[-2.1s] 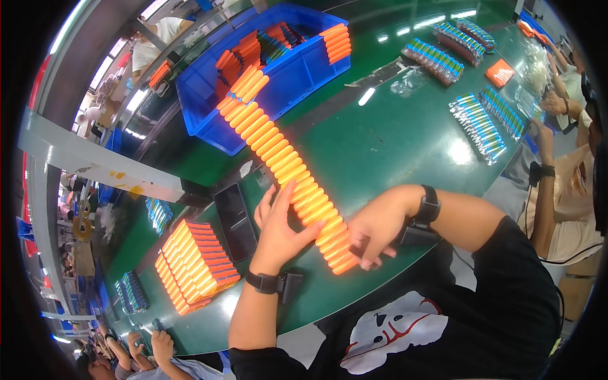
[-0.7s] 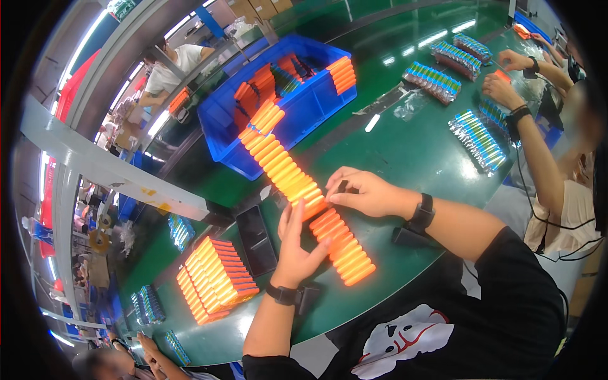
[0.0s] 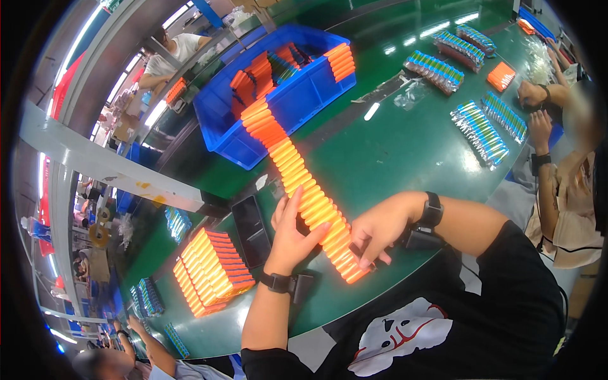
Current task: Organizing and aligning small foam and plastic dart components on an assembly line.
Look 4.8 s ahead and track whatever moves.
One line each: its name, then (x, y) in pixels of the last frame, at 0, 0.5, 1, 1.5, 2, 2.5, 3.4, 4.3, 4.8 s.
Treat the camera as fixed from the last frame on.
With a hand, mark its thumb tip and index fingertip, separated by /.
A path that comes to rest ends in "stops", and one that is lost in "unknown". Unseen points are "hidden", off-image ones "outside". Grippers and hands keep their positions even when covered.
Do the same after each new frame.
long strip of orange foam darts: (295, 174) (298, 176) (296, 174) (294, 170) (298, 164) (296, 174) (281, 152) (292, 174) (292, 173)
small black cutting blade: (356, 250) (358, 249) (344, 193) (336, 192) (343, 211) (356, 244) (341, 187) (356, 247) hidden
left hand: (326, 227)/(299, 187) (333, 226)/(301, 185) (333, 226)/(300, 182) (334, 224)/(299, 182) (333, 241)/(305, 189) (328, 230)/(303, 188) (332, 229)/(302, 185) (331, 232)/(309, 189) (335, 227)/(304, 187)
right hand: (363, 268)/(369, 271) (366, 266)/(373, 266) (329, 204)/(324, 206) (332, 202)/(327, 198) (342, 228)/(341, 233) (364, 265)/(367, 267) (336, 196)/(330, 193) (364, 266)/(368, 268) (362, 247)/(365, 249)

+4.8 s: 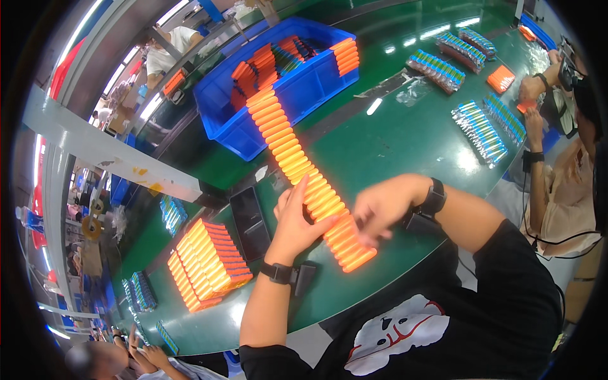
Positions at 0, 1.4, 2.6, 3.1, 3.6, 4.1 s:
long strip of orange foam darts: (294, 164) (300, 155) (297, 152) (284, 140) (301, 160) (304, 165)
small black cutting blade: hidden (346, 196) (337, 191) (345, 165) (362, 233) (360, 223)
left hand: (334, 221)/(305, 179) (336, 238)/(314, 183) (334, 225)/(307, 183) (328, 223)/(302, 181) (323, 213)/(301, 169) (330, 226)/(308, 183)
right hand: (363, 240)/(366, 243) (343, 215)/(343, 222) (328, 200)/(319, 197) (335, 178)/(334, 178) (368, 252)/(371, 255) (372, 247)/(376, 249)

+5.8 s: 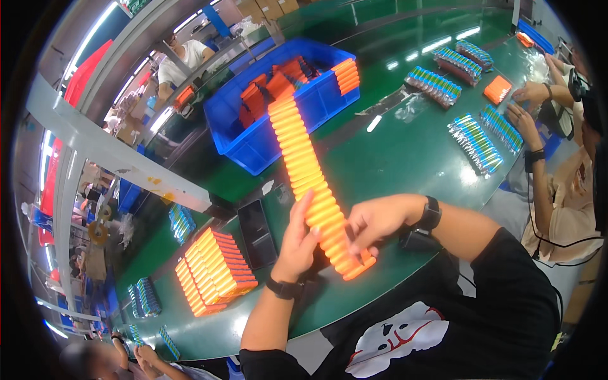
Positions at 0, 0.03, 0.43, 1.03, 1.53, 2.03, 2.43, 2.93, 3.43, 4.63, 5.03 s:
long strip of orange foam darts: (305, 171) (302, 173) (297, 177) (299, 171) (296, 151) (303, 174) (304, 172) (304, 172) (304, 165) (288, 176) (298, 176)
small black cutting blade: (351, 234) (352, 240) (355, 247) (339, 199) (349, 179) (360, 258) (355, 244) (358, 230) (333, 205) (354, 253) (366, 254)
left hand: (322, 231)/(311, 194) (320, 228)/(309, 191) (327, 231)/(309, 194) (332, 230)/(309, 191) (326, 229)/(303, 188) (322, 228)/(312, 186) (329, 226)/(308, 183) (330, 224)/(303, 183) (330, 225)/(301, 181) (329, 230)/(303, 182) (336, 226)/(308, 183)
right hand: (348, 246)/(351, 251) (352, 253)/(355, 257) (362, 267)/(368, 267) (328, 208)/(322, 206) (338, 193)/(335, 194) (366, 275)/(368, 279) (363, 263)/(365, 266) (360, 245)/(363, 248) (330, 214)/(318, 212) (364, 275)/(370, 277) (374, 271)/(381, 271)

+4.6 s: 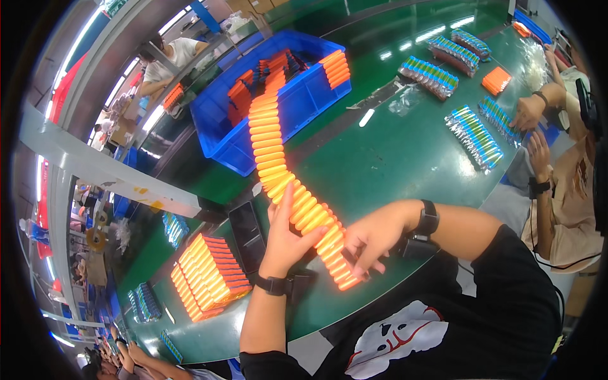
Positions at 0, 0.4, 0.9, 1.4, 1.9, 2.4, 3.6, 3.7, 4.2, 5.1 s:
long strip of orange foam darts: (276, 178) (288, 176) (279, 168) (273, 154) (279, 158) (297, 172) (283, 165) (277, 148) (298, 169) (282, 164)
small black cutting blade: (349, 256) (361, 256) (329, 205) (338, 176) (337, 183) (352, 252) (330, 197) (339, 185) (355, 265) (324, 208)
left hand: (322, 232)/(293, 183) (330, 226)/(299, 182) (331, 225)/(291, 179) (327, 222)/(288, 181) (311, 221)/(286, 186) (324, 233)/(306, 185) (322, 224)/(299, 183) (320, 221)/(295, 181) (314, 242)/(305, 187) (326, 229)/(301, 186)
right hand: (359, 279)/(366, 280) (369, 274)/(377, 273) (320, 216)/(313, 212) (327, 187)/(323, 195) (327, 197)/(325, 205) (356, 269)/(358, 275) (326, 206)/(318, 204) (330, 196)/(325, 194) (357, 279)/(359, 283) (318, 215)/(313, 212)

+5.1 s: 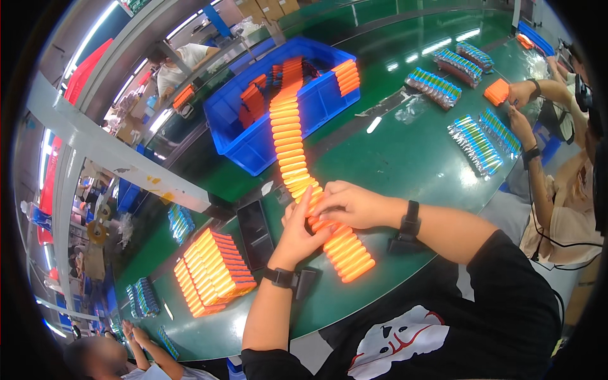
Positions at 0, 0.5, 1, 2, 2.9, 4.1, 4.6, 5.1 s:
long strip of orange foam darts: (293, 166) (302, 152) (314, 164) (305, 158) (327, 165) (325, 158) (328, 144) (339, 162)
small black cutting blade: (332, 209) (346, 194) (362, 257) (331, 209) (360, 270) (335, 208) (348, 185) (352, 219)
left hand: (332, 230)/(309, 188) (333, 240)/(316, 192) (327, 231)/(308, 185) (331, 232)/(310, 193) (322, 237)/(313, 188) (337, 226)/(314, 181) (337, 223)/(314, 180) (341, 249)/(332, 188)
right hand: (326, 216)/(320, 213) (334, 211)/(330, 212) (371, 275)/(371, 278) (326, 219)/(316, 215) (367, 286)/(364, 290) (329, 215)/(318, 213) (339, 199)/(335, 202) (350, 242)/(348, 247)

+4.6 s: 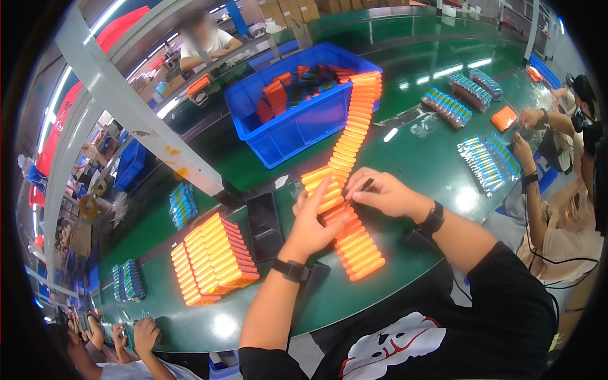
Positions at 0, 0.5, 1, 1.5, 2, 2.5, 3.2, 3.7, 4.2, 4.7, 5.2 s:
long strip of orange foam darts: (350, 144) (362, 160) (320, 162) (322, 165) (321, 163) (321, 162) (364, 152) (340, 169) (323, 166) (323, 157) (326, 138)
small black cutting blade: (365, 185) (367, 217) (370, 255) (373, 250) (367, 183) (356, 198) (367, 204) (377, 260) (375, 249) (347, 207) (365, 181)
left hand: (349, 222)/(331, 178) (358, 242)/(351, 185) (336, 225)/(319, 179) (343, 226)/(324, 185) (345, 224)/(324, 184) (344, 225)/(321, 182) (355, 245)/(346, 191) (348, 233)/(339, 186) (339, 231)/(323, 192) (342, 230)/(324, 190) (336, 228)/(321, 188)
right hand: (355, 198)/(350, 200) (364, 238)/(360, 243) (379, 274)/(377, 279) (382, 268)/(383, 269) (356, 195)/(347, 193) (350, 207)/(343, 203) (359, 221)/(358, 229) (383, 279)/(382, 283) (377, 263)/(383, 264) (343, 214)/(333, 210) (355, 192)/(350, 192)

